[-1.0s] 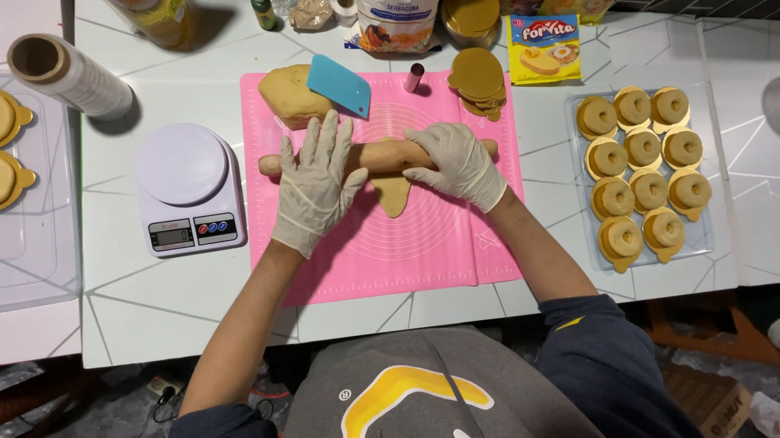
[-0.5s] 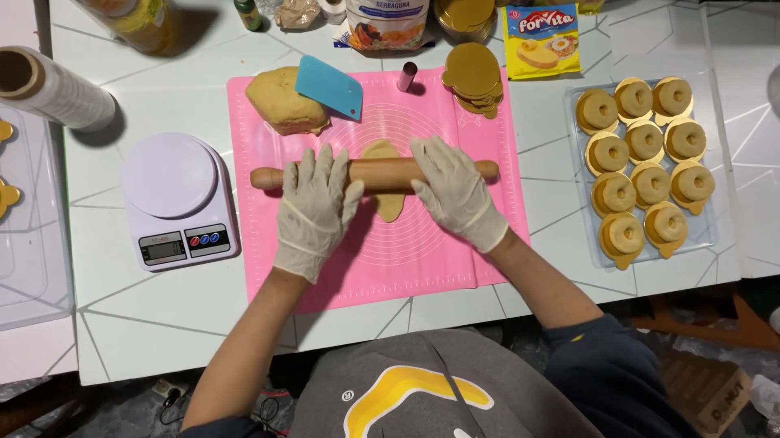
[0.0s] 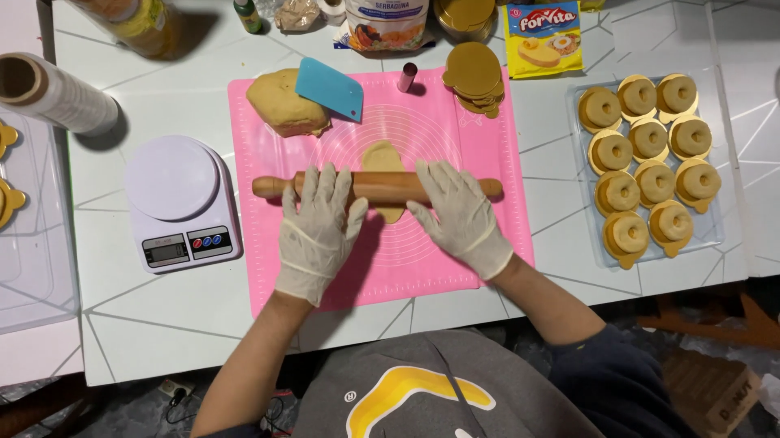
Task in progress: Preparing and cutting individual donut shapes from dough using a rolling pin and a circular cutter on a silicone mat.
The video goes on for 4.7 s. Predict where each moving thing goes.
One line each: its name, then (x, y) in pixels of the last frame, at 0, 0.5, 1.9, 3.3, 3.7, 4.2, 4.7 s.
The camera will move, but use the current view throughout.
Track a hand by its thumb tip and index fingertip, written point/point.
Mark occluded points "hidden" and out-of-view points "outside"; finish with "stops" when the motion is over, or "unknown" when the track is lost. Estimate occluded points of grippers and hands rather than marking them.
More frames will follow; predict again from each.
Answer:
wooden rolling pin: (378, 187) (384, 218) (537, 118) (534, 142) stops
small flattened piece of dough: (384, 173) (384, 173) (389, 186) (412, 203) (415, 203) (418, 230) (419, 218)
left hand: (362, 198)/(347, 170) (363, 231)/(351, 226) (379, 157)/(368, 157) (413, 185)/(410, 186) (411, 199)/(404, 192) (431, 241)/(430, 229) (417, 238)/(427, 235)
right hand: (408, 210)/(418, 167) (418, 238)/(416, 205) (526, 158)/(567, 136) (403, 161)/(399, 164) (406, 166)/(407, 161) (381, 220)/(383, 209) (401, 178)/(399, 170)

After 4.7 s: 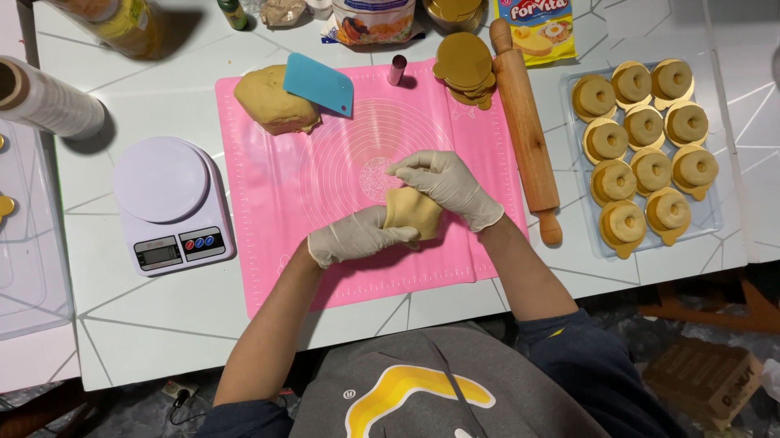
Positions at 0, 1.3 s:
small flattened piece of dough: (412, 212) (376, 185)
left hand: (411, 232)/(422, 228) (371, 182)/(350, 153)
right hand: (393, 171)/(391, 163) (400, 172)/(403, 175)

